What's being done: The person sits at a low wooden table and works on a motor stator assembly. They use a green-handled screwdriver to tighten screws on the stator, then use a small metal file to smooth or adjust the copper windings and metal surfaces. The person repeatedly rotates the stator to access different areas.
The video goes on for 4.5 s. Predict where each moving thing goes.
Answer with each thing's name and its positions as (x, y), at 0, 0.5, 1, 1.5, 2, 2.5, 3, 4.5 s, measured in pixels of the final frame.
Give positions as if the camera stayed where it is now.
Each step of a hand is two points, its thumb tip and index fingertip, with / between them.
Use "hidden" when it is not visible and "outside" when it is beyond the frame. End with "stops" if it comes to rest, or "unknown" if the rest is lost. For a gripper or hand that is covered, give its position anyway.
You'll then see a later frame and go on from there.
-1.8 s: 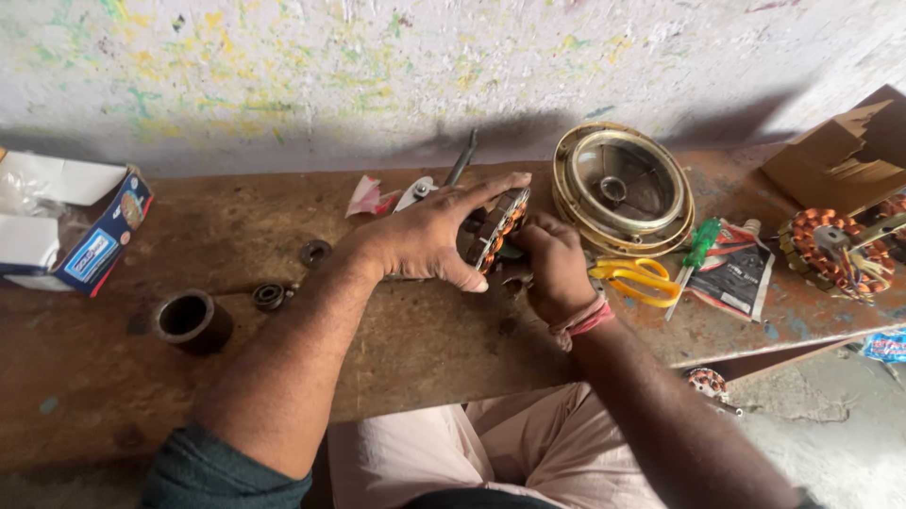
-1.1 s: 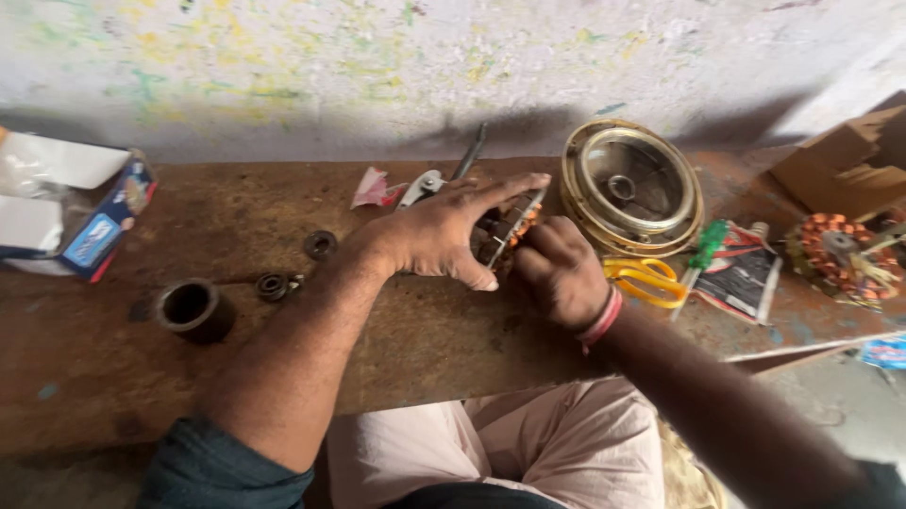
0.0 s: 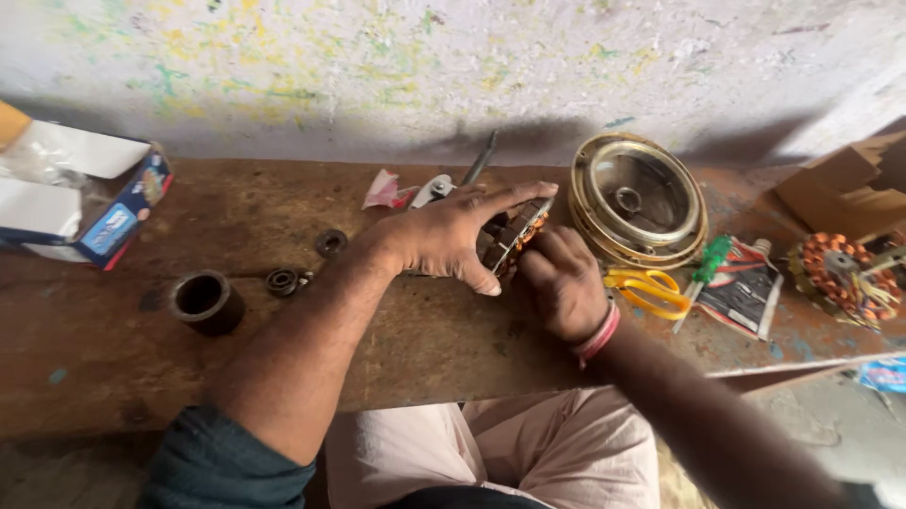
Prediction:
small green sandpaper piece: hidden (562, 260) (540, 276) (550, 272) (560, 269) hidden hidden hidden
left hand: (488, 296)/(550, 185) (491, 293)/(547, 177) (493, 293)/(546, 179) (497, 312)/(519, 178) (506, 311)/(552, 176) (505, 312)/(557, 182) (501, 306)/(551, 180) (494, 304)/(555, 181)
right hand: (523, 276)/(525, 265) (576, 247)/(565, 252) (550, 262)/(559, 252) (523, 274)/(530, 259) (572, 258)/(574, 245) (532, 251)/(540, 240) (528, 283)/(531, 260) (529, 264)/(531, 247)

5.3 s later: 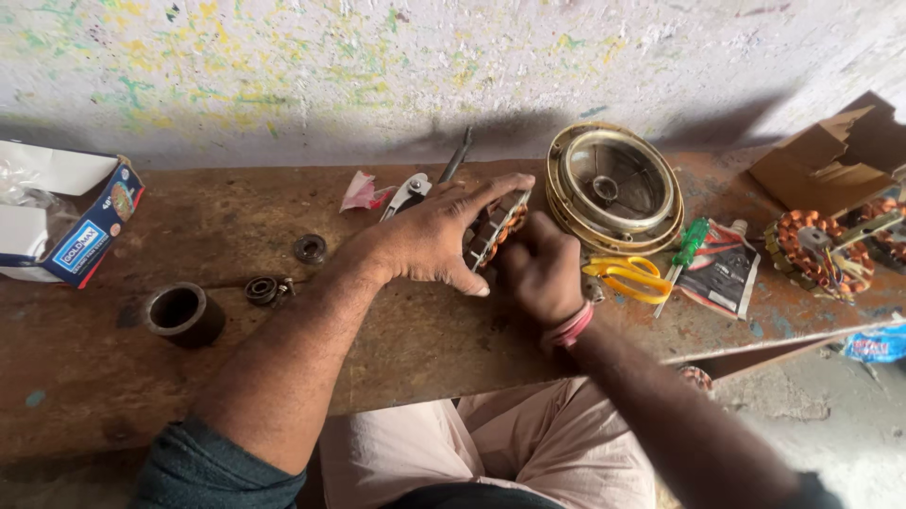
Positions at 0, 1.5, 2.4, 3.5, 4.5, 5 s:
small green sandpaper piece: hidden (547, 289) hidden hidden (528, 244) hidden
left hand: (478, 295)/(527, 176) (497, 291)/(505, 168) (495, 303)/(540, 180) (484, 299)/(541, 183) (489, 295)/(541, 177) (484, 293)/(537, 176)
right hand: (521, 235)/(513, 235) (561, 273)/(562, 263) (524, 259)/(525, 240) (521, 245)/(520, 232) (524, 254)/(535, 242) (522, 269)/(517, 245)

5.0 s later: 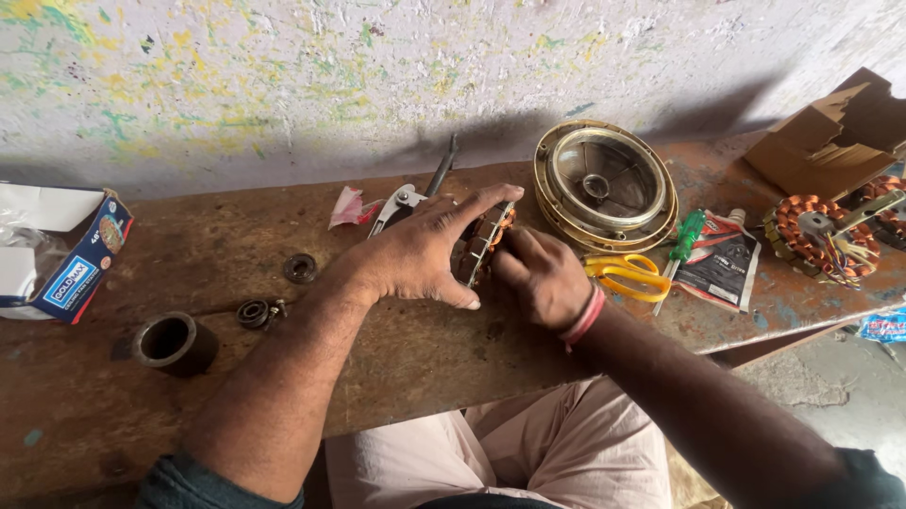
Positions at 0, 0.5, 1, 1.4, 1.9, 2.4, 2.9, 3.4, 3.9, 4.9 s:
left hand: (469, 306)/(513, 187) (473, 306)/(517, 189) (471, 305)/(520, 188) (470, 305)/(513, 182) (473, 307)/(514, 182) (495, 306)/(495, 180) (488, 328)/(526, 193) (490, 314)/(511, 186) (483, 323)/(503, 192) (484, 327)/(505, 190)
right hand: (507, 279)/(500, 255) (500, 284)/(493, 265) (498, 248)/(495, 234) (498, 240)/(491, 234) (501, 236)/(492, 228) (499, 299)/(496, 276) (513, 289)/(502, 254) (503, 252)/(491, 235) (494, 253)/(485, 238) (491, 248)/(479, 244)

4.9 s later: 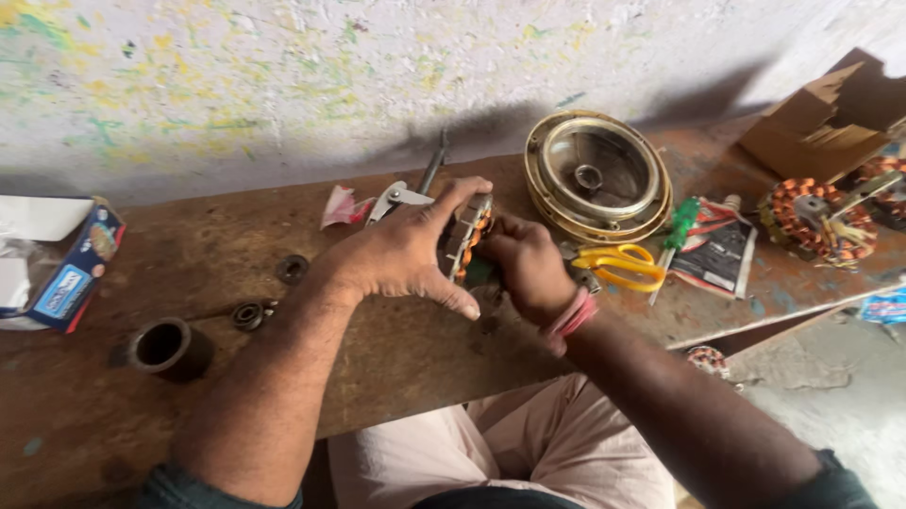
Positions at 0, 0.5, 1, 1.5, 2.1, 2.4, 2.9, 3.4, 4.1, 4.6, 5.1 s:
motor stator with copper windings: (467, 240) (461, 254) (472, 247) (468, 242) (464, 234) (464, 234) (460, 232) (456, 228) (461, 238) (467, 225) (455, 226)
small green sandpaper piece: (481, 270) hidden hidden hidden (533, 270) (547, 257) (537, 242) (556, 268) (533, 260) (517, 254) (517, 254)
green-handled screwdriver: (674, 243) (674, 243) (674, 243) (674, 243) (674, 243) (674, 243) (674, 243) (674, 243) (665, 233) (799, 196) (569, 212)
left hand: (472, 320)/(488, 182) (465, 318)/(473, 191) (481, 317)/(491, 184) (468, 322)/(487, 191) (458, 256)/(468, 170) (466, 243)/(466, 167) (468, 229)/(453, 164) (466, 213)/(448, 164) (476, 243)/(469, 178) (476, 195)/(468, 179) (453, 186)/(446, 195)
right hand: (479, 241)/(467, 237) (481, 275)/(473, 259) (489, 287)/(482, 262) (481, 303)/(472, 280) (557, 255)/(551, 236) (557, 272)/(552, 255) (559, 269)/(543, 257) (547, 268)/(566, 226) (642, 260)/(670, 242) (780, 274)/(816, 235) (508, 221)/(509, 208)

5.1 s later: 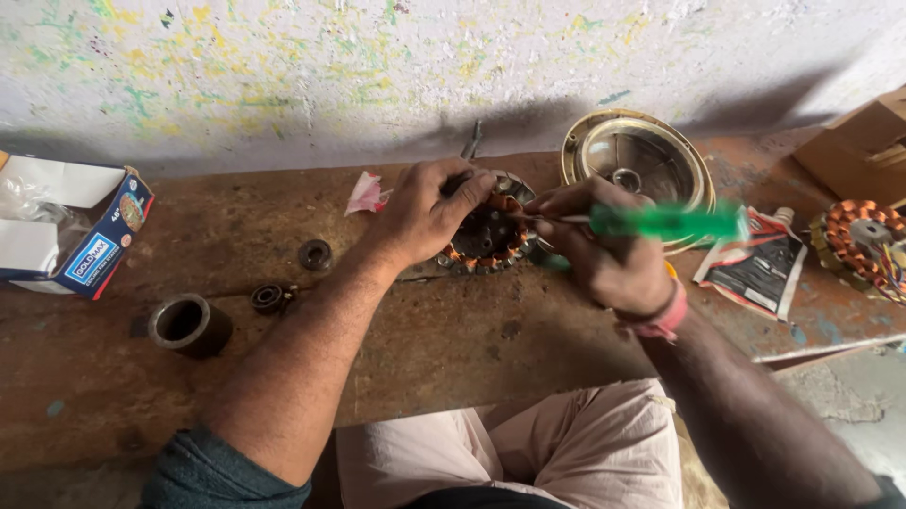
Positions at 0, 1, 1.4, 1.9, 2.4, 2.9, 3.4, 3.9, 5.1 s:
motor stator with copper windings: (488, 223) (511, 209) (505, 212) (504, 212) (508, 210) (501, 215) (502, 214) (499, 217) (509, 222)
green-handled screwdriver: (616, 221) (614, 175) (615, 169) (611, 191) (616, 179) (594, 166) (609, 190) (598, 164) (529, 178)
left hand: (492, 183)/(480, 190) (522, 198)/(510, 173) (512, 191)/(498, 168) (510, 190)/(498, 165) (516, 197)/(513, 172) (510, 190)/(506, 169) (511, 191)/(513, 173) (510, 191)/(508, 172) (518, 212)/(514, 184)
right hand: (548, 225)/(551, 210) (546, 204)/(555, 197) (552, 198)/(546, 197) (542, 216)/(539, 212) (548, 212)/(548, 209) (543, 205)/(542, 210) (539, 220)/(536, 217) (547, 207)/(543, 211) (538, 217)/(541, 220)

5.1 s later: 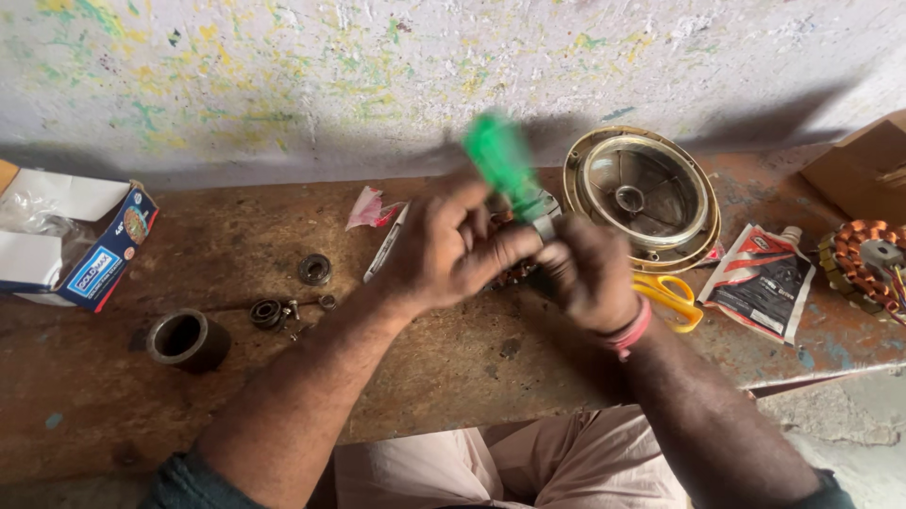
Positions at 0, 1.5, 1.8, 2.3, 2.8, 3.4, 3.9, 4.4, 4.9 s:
motor stator with copper windings: (512, 247) (522, 238) (522, 228) stops
green-handled screwdriver: (532, 205) (474, 235) (477, 250) (446, 218) (446, 223) (434, 192) (458, 217) (437, 213) (455, 236)
left hand: (522, 238)/(518, 209) (504, 239)/(502, 233) (505, 256)/(503, 251) (486, 226)/(477, 223) (493, 229)/(482, 226) (485, 209)/(486, 211) (498, 225)/(490, 220) (484, 217)/(479, 220) (494, 238)/(484, 234)
right hand: (541, 244)/(545, 246) (504, 297)/(541, 166) (504, 281)/(546, 162) (504, 284)/(544, 164) stops

